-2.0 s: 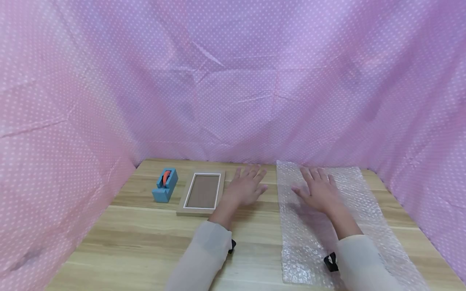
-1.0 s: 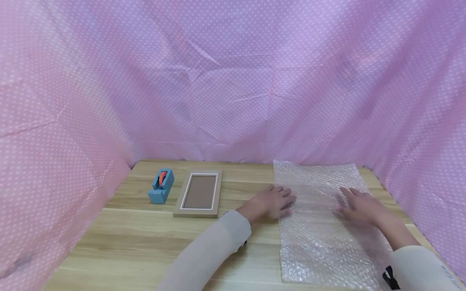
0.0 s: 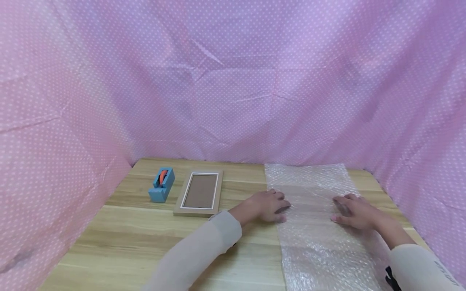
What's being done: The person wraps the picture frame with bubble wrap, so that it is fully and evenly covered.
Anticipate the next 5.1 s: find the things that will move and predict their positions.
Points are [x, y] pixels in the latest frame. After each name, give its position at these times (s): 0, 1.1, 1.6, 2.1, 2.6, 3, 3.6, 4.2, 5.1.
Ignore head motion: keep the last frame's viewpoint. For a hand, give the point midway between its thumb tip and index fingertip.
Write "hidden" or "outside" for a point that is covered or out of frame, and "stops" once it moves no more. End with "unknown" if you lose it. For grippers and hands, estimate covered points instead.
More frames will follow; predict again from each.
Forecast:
clear bubble wrap sheet: [322, 218] [309, 219] [304, 219] [300, 218] [298, 215] [295, 213] stops
left hand: [289, 214] [276, 220] [273, 226] [273, 227] [260, 213] [258, 220] [256, 223] [252, 221] [250, 217]
right hand: [335, 211] [321, 206] [313, 202] [307, 200] [320, 205] [317, 202] [315, 201] [352, 206] [359, 216]

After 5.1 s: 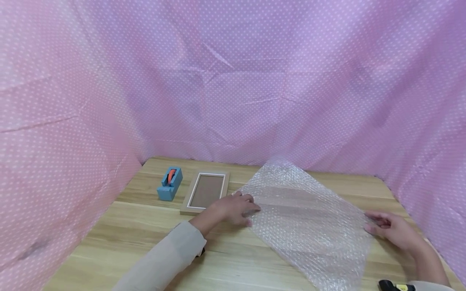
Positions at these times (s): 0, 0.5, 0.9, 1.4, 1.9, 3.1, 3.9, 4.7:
wooden picture frame: [207, 192] [207, 192] [207, 192] [207, 192] [207, 193] [208, 190] [205, 183] [235, 164]
left hand: [256, 219] [238, 193] [214, 175] [201, 169] [198, 171] [197, 166] [194, 153] [220, 132]

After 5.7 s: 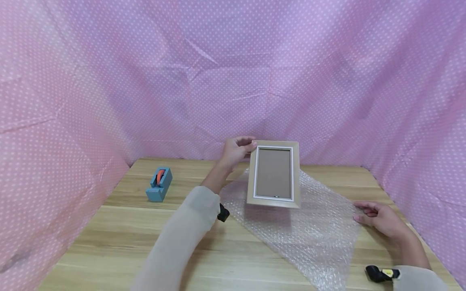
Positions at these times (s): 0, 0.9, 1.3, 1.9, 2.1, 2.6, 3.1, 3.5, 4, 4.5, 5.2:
wooden picture frame: [274, 174] [295, 193] [293, 197] [284, 209] [282, 210] [290, 185] [295, 177] [296, 187] [295, 199] [295, 200] [294, 207]
left hand: [256, 143] [276, 162] [274, 168] [269, 181] [267, 182] [269, 160] [270, 153] [274, 161] [274, 174] [277, 184] [278, 191]

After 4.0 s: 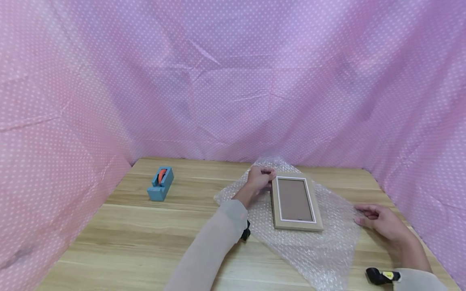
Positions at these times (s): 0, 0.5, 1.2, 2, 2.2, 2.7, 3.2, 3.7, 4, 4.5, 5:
left hand: [275, 174] [278, 184] [279, 192] [277, 193] [276, 193] stops
right hand: [357, 215] [358, 216] [357, 216] [357, 216] [357, 216] [358, 215] [356, 214] [346, 194] [317, 193] [288, 206] [282, 210]

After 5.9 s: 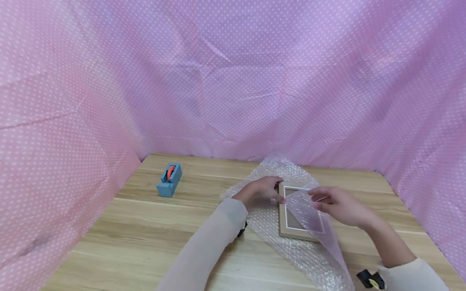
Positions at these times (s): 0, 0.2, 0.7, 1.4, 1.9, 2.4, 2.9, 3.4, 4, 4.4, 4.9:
clear bubble wrap sheet: [291, 213] [290, 213] [290, 214] [280, 213] [268, 213] [270, 213] [270, 213] [273, 215] [277, 218] stops
wooden picture frame: [302, 211] [302, 210] [302, 210] [290, 209] [278, 209] [279, 210] [279, 210] [277, 211] stops
left hand: [285, 191] [285, 191] [285, 191] [276, 189] [262, 189] [214, 187] [219, 200] [239, 191] [279, 205] [285, 217] [280, 229]
right hand: [310, 202] [318, 202] [312, 214] [302, 217] [292, 223] [292, 224] [292, 224] [291, 224] [287, 225] [287, 225] [292, 224]

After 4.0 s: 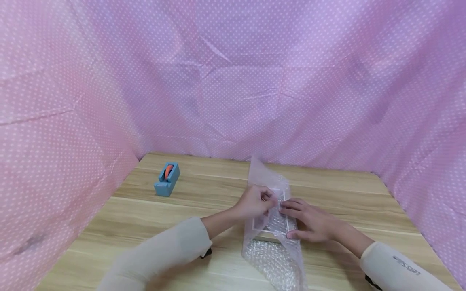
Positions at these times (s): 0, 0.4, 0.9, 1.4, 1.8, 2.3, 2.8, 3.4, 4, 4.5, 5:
left hand: [275, 204] [281, 216] [276, 228] [263, 216] [249, 180] [253, 185] [253, 185] [252, 185] [253, 190] [250, 194] [246, 197]
right hand: [283, 224] [283, 224] [288, 224] [283, 233] [283, 235] [283, 234] [286, 205] [281, 192] [282, 195] [280, 202] [278, 206]

